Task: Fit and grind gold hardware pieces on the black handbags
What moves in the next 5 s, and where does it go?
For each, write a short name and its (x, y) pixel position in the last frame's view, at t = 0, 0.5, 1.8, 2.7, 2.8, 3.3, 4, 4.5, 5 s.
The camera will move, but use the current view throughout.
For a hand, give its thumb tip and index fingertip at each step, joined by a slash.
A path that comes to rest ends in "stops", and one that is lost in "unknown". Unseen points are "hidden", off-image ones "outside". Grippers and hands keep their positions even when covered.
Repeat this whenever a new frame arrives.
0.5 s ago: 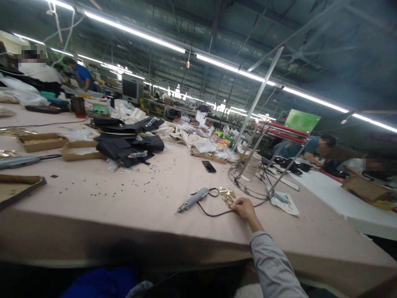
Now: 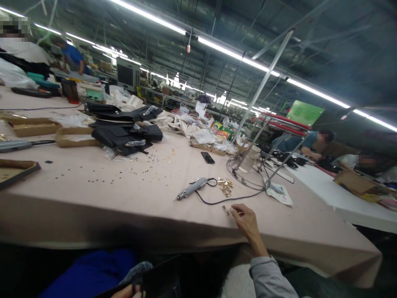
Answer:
gold clasp piece: (227, 211) (218, 214) outside outside outside outside outside outside outside
right hand: (231, 210)/(229, 208) (216, 218)/(217, 217) outside outside outside outside outside outside outside

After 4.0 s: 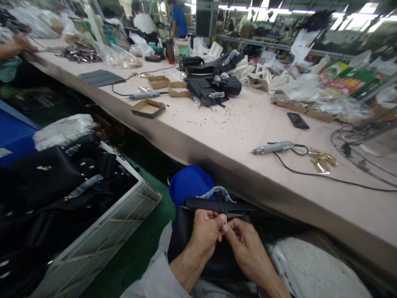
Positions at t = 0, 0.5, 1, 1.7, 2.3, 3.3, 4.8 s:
black handbag: (212, 244) (209, 248) (211, 249) (210, 250) (220, 249) (219, 231) (217, 229)
gold clasp piece: (225, 225) (220, 229) (221, 229) (222, 226) (230, 200) (228, 191) (227, 187)
left hand: (232, 214)/(225, 220) (225, 219)/(220, 227) (225, 225)/(218, 220) (224, 217)/(221, 223) (225, 201)/(226, 201) (226, 190)/(230, 189) (221, 194)/(224, 189)
right hand: (222, 223)/(223, 240) (218, 226)/(218, 244) (219, 229)/(223, 247) (222, 229)/(224, 240) (235, 198)/(233, 205) (231, 185)/(230, 195) (226, 187)/(226, 191)

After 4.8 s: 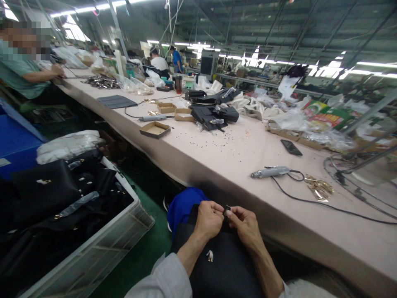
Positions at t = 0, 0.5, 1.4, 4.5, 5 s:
right hand: (226, 211)/(226, 215) (223, 214)/(225, 218) (233, 203)/(229, 221) (197, 129)/(200, 128) (200, 126)/(202, 129)

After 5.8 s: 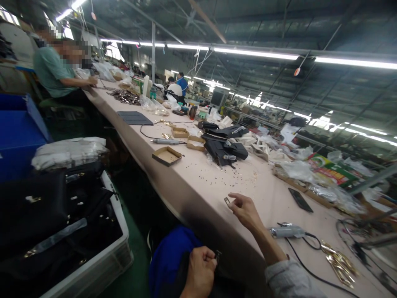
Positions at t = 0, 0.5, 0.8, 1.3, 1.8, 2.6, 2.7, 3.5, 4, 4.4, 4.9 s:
black handbag: (208, 281) outside outside outside outside outside outside outside outside outside outside
gold clasp piece: (218, 255) (217, 260) (221, 263) (221, 264) (220, 261) (218, 262) (218, 262) (222, 263) (223, 265) (225, 267) (228, 262)
gold slotted backing plate: (228, 202) (222, 263) (222, 265) (223, 267) (220, 261) (218, 261) (218, 261) (222, 263) (223, 266) (225, 269) (228, 262)
left hand: (213, 263)/(216, 263) (215, 263)/(217, 261) (218, 264)/(221, 262) (218, 264)/(221, 261) (217, 262)/(224, 261) (219, 269)/(222, 274) (218, 267)/(221, 276) (219, 267)/(227, 269) (222, 266)/(227, 260) (224, 269)/(223, 267) (227, 272)/(229, 276)
right hand: (230, 205)/(227, 199) (224, 265)/(222, 249) (227, 265)/(223, 258) (228, 261)/(227, 269) (222, 252)/(220, 255) (221, 253)/(220, 256) (221, 253)/(219, 256) (224, 251)/(222, 254) (226, 254)/(224, 254) (230, 271)/(223, 261) (232, 269)/(225, 258)

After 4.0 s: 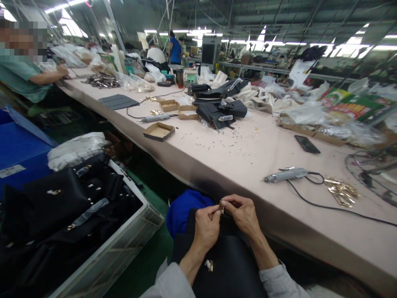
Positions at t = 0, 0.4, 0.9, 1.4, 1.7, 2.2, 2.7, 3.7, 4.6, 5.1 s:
black handbag: (216, 263) (218, 262) (221, 256) (222, 252) (226, 253) (226, 254) (226, 256) (224, 263) stops
gold clasp piece: (222, 209) (224, 211) (226, 207) (226, 203) (226, 202) (227, 203) (225, 203) (223, 205) stops
gold slotted backing plate: (222, 210) (224, 211) (226, 207) (226, 203) (226, 202) (227, 203) (226, 203) (223, 205) stops
left hand: (221, 210)/(226, 206) (223, 212)/(223, 210) (226, 214)/(228, 216) (223, 209)/(225, 211) (223, 208)/(224, 211) (223, 208)/(224, 210) (222, 208)/(224, 212) (220, 209)/(224, 210) stops
right hand: (223, 201)/(223, 202) (227, 212)/(221, 206) (228, 211)/(223, 204) (227, 206)/(223, 199) (228, 205)/(224, 198) (228, 205)/(225, 200) (227, 206)/(224, 199) stops

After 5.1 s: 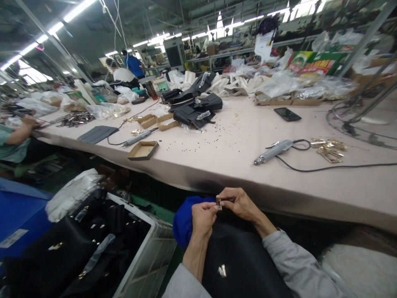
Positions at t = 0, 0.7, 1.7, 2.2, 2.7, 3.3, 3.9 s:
black handbag: (233, 263) (231, 258) (232, 267) (237, 274) (236, 271) (235, 267) (237, 262)
left hand: (221, 204)/(219, 206) (221, 207)/(220, 208) (220, 210)/(219, 210) stops
right hand: (220, 204)/(216, 201) (221, 202)/(217, 203) (221, 205)/(216, 203) (226, 214)/(218, 210) (226, 212)/(219, 210) (220, 208)/(217, 208) (221, 207)/(218, 207)

